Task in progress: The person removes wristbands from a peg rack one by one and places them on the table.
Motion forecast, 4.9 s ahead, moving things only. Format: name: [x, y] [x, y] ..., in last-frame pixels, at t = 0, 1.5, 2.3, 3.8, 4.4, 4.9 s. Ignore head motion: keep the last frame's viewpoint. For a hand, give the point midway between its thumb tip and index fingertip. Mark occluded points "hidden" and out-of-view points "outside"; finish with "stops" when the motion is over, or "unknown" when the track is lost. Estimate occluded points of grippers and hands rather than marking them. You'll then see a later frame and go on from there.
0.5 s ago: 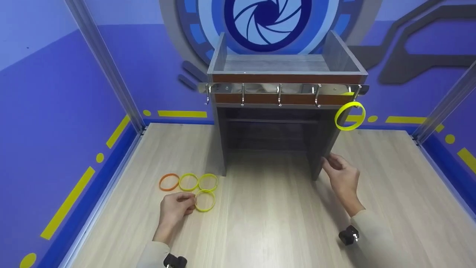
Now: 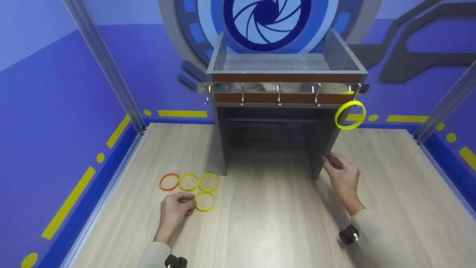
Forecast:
left hand: [199, 202] [274, 148] [306, 133] [342, 122] [344, 118] [340, 122]

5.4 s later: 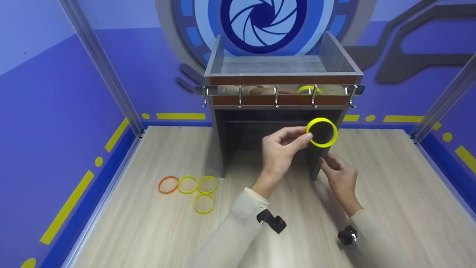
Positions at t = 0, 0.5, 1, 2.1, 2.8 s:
yellow wristband: [321, 132] [284, 146] [241, 163] [182, 199] [181, 206]
left hand: [311, 136] [275, 150] [234, 167] [175, 200] [175, 206]

